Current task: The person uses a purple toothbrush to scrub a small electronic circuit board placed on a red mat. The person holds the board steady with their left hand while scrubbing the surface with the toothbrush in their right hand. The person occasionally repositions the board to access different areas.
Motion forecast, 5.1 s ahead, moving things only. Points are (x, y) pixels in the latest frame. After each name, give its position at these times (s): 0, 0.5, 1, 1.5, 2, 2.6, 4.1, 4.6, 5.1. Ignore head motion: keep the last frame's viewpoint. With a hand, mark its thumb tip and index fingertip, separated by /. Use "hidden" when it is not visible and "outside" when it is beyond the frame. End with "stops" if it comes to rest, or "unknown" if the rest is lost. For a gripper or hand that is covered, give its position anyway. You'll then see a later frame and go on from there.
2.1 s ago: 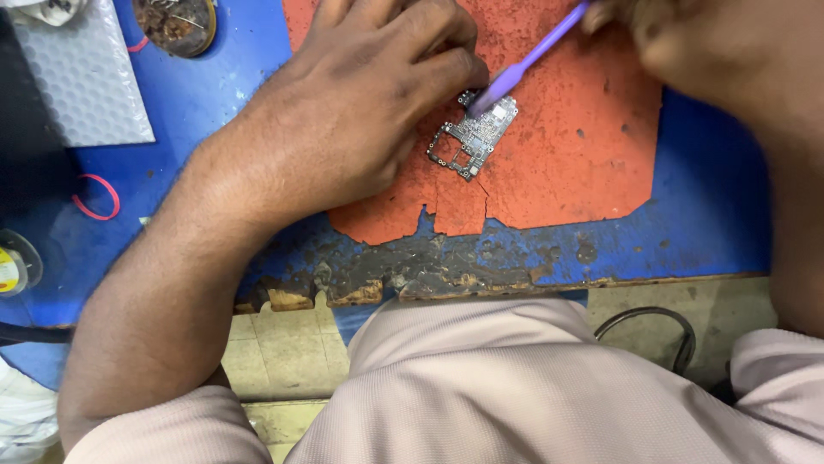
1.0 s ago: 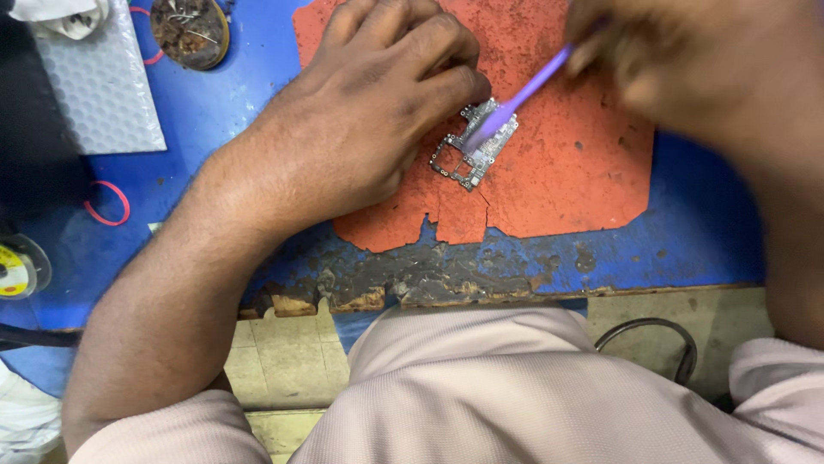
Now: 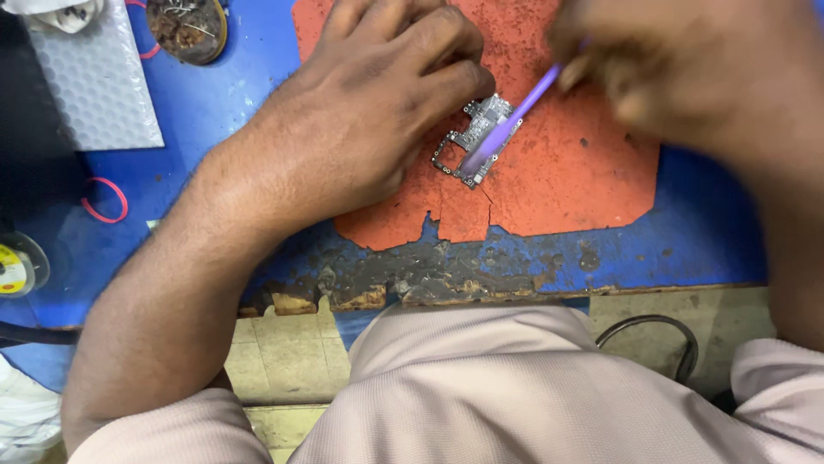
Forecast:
purple toothbrush: (519, 113) (542, 89) (528, 110) (525, 92) (517, 86) (548, 53) (499, 117) (544, 59) (510, 125)
right hand: (625, 58)/(581, 57) (601, 56)/(565, 50) (619, 64)/(571, 57) (592, 48)/(568, 44) (599, 45)/(573, 48) (594, 41)/(569, 36) (577, 56)/(556, 55) (630, 44)/(581, 42) (585, 59)/(561, 52)

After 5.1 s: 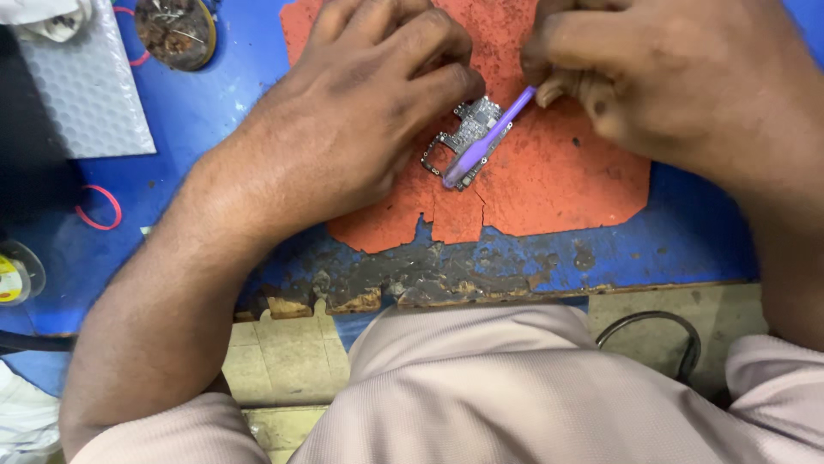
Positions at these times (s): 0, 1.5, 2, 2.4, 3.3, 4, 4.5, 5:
purple toothbrush: (502, 124) (521, 109) (523, 102) (502, 126) (526, 64) (534, 58) (505, 102) (511, 93)
right hand: (576, 58)/(552, 50) (581, 69)/(546, 58) (611, 59)/(568, 43) (607, 81)/(569, 73) (579, 37)/(557, 42) (583, 49)/(553, 35) (574, 64)/(551, 54) (603, 49)/(576, 50)

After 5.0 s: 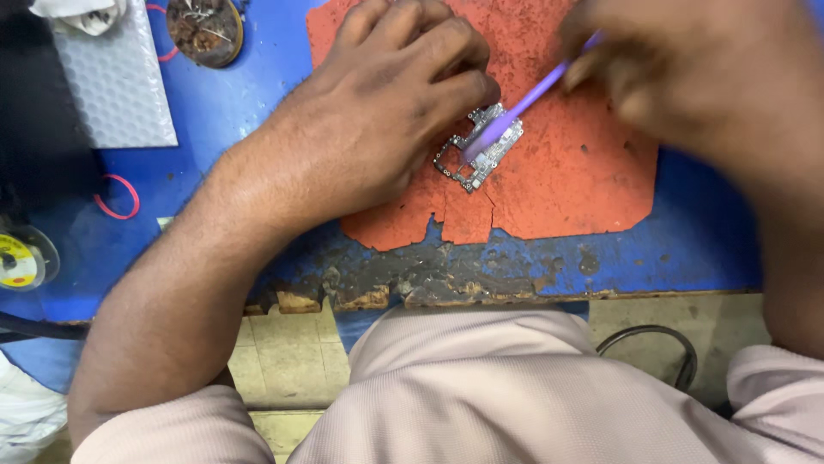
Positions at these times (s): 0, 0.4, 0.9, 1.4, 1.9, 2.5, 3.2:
purple toothbrush: (527, 101) (524, 118) (563, 88) (504, 127) (545, 73) (542, 72) (551, 67)
right hand: (618, 62)/(591, 61) (638, 64)/(593, 60) (615, 75)/(576, 56) (600, 74)/(577, 66) (578, 63)/(572, 52) (588, 51)/(570, 42) (595, 55)/(573, 40)

